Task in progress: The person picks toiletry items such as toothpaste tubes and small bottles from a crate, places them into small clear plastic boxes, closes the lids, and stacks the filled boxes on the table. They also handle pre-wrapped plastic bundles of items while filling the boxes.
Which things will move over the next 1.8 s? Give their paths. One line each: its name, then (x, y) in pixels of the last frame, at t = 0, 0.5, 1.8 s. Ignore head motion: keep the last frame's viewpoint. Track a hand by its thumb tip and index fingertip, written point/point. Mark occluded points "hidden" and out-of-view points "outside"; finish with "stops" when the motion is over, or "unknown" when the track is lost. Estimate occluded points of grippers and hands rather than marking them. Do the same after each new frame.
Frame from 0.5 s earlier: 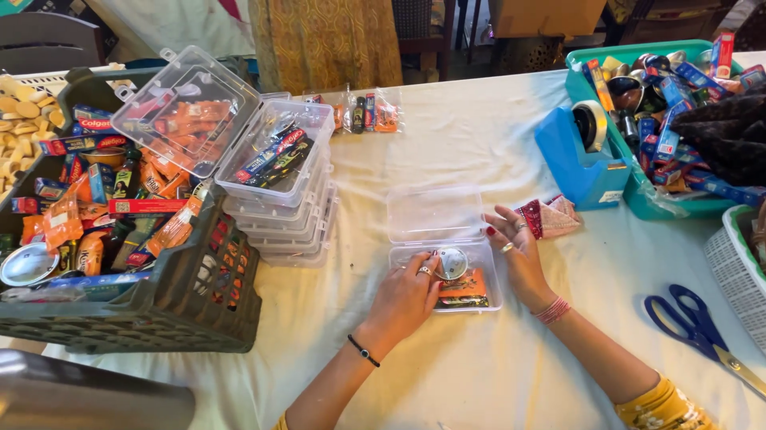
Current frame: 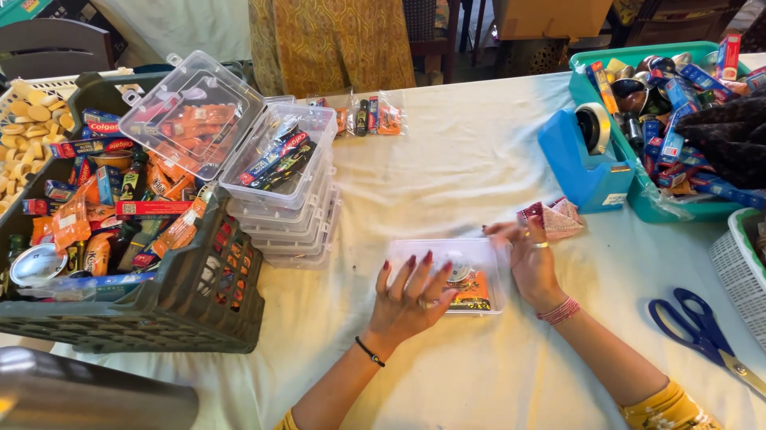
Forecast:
clear plastic box with orange packet and round tin: (445, 275) (445, 276) (415, 266)
left hand: (450, 287)/(442, 259) (461, 320)/(453, 270) (202, 89)/(121, 83)
right hand: (526, 224)/(501, 234) (480, 244)/(474, 258) (458, 294)/(437, 262)

